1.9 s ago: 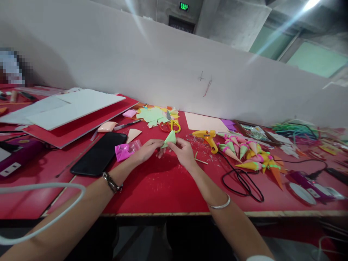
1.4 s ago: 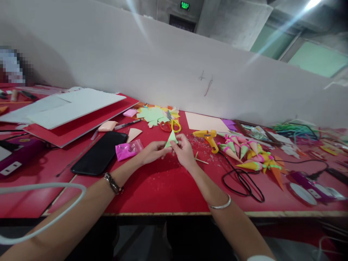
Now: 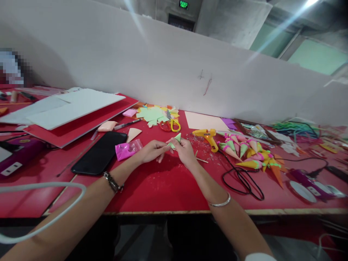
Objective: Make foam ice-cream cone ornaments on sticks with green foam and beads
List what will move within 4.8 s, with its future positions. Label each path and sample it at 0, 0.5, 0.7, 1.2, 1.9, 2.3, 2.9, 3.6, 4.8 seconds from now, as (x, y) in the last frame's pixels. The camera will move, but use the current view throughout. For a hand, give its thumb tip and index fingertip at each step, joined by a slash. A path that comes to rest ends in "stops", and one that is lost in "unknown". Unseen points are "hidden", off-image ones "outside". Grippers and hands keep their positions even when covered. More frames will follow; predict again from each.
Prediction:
light green foam triangle: (175, 141) (175, 144) (175, 145) (173, 139) (168, 133) (164, 131) (164, 131) (160, 127) (160, 130)
light green foam triangle: hidden hidden hidden hidden (190, 160) (189, 160) (184, 162) (177, 161) (164, 139)
thin wooden stick: (186, 154) (186, 154) (186, 154) (186, 154) (186, 154) (186, 154) (186, 154) (186, 154) (179, 149)
left hand: (171, 148)/(173, 155) (172, 148)/(173, 157) (172, 149)/(170, 160) (170, 144)/(168, 157) (165, 138)/(167, 147) (162, 136)/(163, 145) (162, 135)/(162, 145) (158, 131)/(160, 140) (155, 131)/(154, 137)
right hand: (173, 138)/(169, 145) (180, 135)/(174, 143) (180, 136)/(178, 147) (172, 139)/(173, 152) (206, 145)/(194, 143) (190, 151)/(184, 154) (187, 152)/(183, 154) (186, 160)/(183, 160) (178, 148)/(177, 150)

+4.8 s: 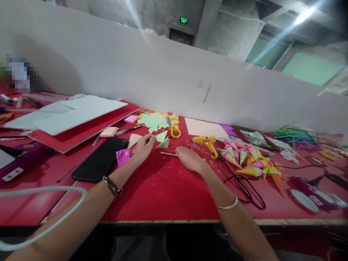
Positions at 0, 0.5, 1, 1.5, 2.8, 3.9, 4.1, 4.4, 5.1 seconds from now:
light green foam triangle: (162, 136) (162, 138) (168, 141) (166, 147) (174, 145) (174, 148) stops
thin wooden stick: (180, 155) (185, 144) (183, 152) (182, 157) (183, 155) (186, 156) stops
left hand: (156, 137)/(155, 143) (157, 140)/(156, 146) (165, 143)/(165, 147) (169, 148)/(165, 152) (166, 144)/(164, 155) (167, 145)/(167, 160) (168, 144)/(167, 159) (167, 145)/(167, 157) (168, 145)/(163, 157)
right hand: (179, 154)/(177, 156) (182, 144)/(178, 143) (174, 149)/(168, 149) (170, 153)/(167, 157) (172, 150)/(171, 157) (172, 152)/(172, 157) (169, 155)/(171, 156) (170, 153)/(169, 153) (171, 153)/(167, 151)

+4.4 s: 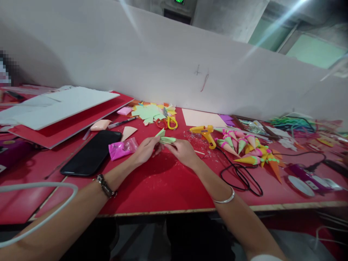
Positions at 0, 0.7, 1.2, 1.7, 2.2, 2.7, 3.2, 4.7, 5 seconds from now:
light green foam triangle: (168, 140) (169, 141) (171, 141) (171, 142) (171, 142) (167, 144) (170, 143) (165, 147) (165, 145)
left hand: (161, 136)/(162, 149) (162, 136)/(158, 149) (166, 143)/(164, 151) (166, 141)/(164, 152) (165, 138)/(162, 153) (163, 135)/(160, 151) (164, 141)/(162, 148) (162, 139)/(155, 152) (163, 139)/(157, 151)
right hand: (165, 144)/(165, 144) (166, 144)/(163, 142) (167, 146)/(169, 154) (167, 146)/(169, 156) (167, 146)/(171, 157) (169, 147)/(164, 141) (168, 148)/(167, 158) (165, 148)/(161, 146) (167, 147)/(165, 147)

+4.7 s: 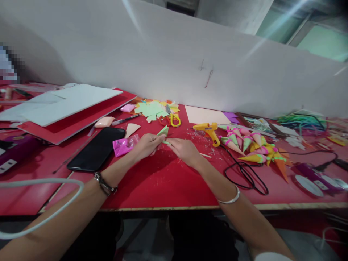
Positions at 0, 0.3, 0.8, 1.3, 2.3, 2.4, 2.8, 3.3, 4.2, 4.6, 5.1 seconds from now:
light green foam triangle: (168, 144) (169, 142) (166, 142) (168, 145) (169, 143) (169, 143) (169, 142) (176, 141) (175, 134) stops
light green foam triangle: (164, 131) (164, 131) (164, 131) (164, 131) (164, 131) (164, 131) (164, 131) (164, 131) (164, 131) (173, 131) (173, 131)
thin wooden stick: (188, 150) (189, 148) (190, 146) (187, 148) (194, 141) (194, 141) (191, 143) (196, 145) (195, 140) (196, 141) (193, 141)
left hand: (166, 136)/(158, 149) (166, 136)/(161, 148) (165, 135)/(159, 150) (167, 145)/(162, 149) (164, 141)/(154, 149) (164, 141)/(155, 149) (165, 140)/(161, 151) (158, 142)/(161, 137) (160, 143)/(164, 135) (160, 136)/(167, 136) (168, 137)/(167, 130)
right hand: (168, 145)/(165, 143) (170, 144)/(168, 144) (169, 145)/(170, 144) (168, 146)/(168, 149) (175, 143)/(173, 143) (174, 143)/(173, 143) (169, 145)/(170, 143) (178, 145)/(179, 135) (183, 134)/(181, 131) (179, 134)/(177, 124) (179, 133)/(177, 135)

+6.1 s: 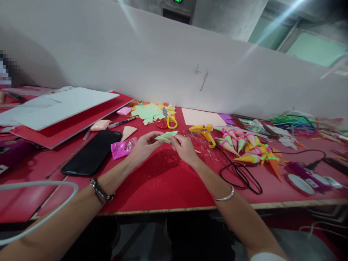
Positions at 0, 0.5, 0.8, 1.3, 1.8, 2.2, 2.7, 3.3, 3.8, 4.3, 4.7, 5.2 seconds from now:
left hand: (164, 140)/(166, 136) (163, 137)/(164, 146) (160, 135)/(163, 143) (162, 138)/(163, 150) (161, 137)/(163, 151) (161, 138)/(163, 151) (165, 140)/(164, 154) (164, 142)/(165, 155) (159, 135)/(159, 150) (161, 136)/(159, 149) (161, 136)/(159, 148) (164, 140)/(162, 151)
right hand: (171, 137)/(173, 147) (170, 138)/(170, 144) (166, 142)/(166, 145) (166, 143)/(167, 148) (165, 144)/(164, 150) (166, 144)/(166, 151) (168, 144)/(168, 151) (167, 144)/(164, 145) (167, 143)/(165, 142) (165, 145)/(162, 141) (166, 145)/(164, 146) (165, 145)/(166, 154)

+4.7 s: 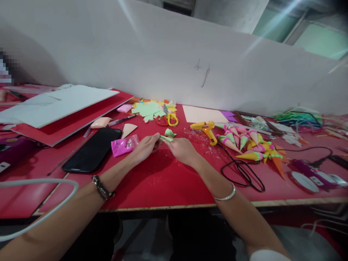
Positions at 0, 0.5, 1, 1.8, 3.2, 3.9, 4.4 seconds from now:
left hand: (161, 133)/(159, 146) (164, 138)/(162, 149) (162, 136)/(158, 149) (161, 133)/(155, 148) (163, 135)/(155, 147) (161, 140)/(154, 150) (161, 136)/(155, 149)
right hand: (166, 142)/(164, 143) (165, 142)/(166, 152) (162, 145)/(165, 152) (168, 143)/(163, 141) (165, 143)/(165, 145) (163, 145)/(162, 151) (163, 145)/(165, 147)

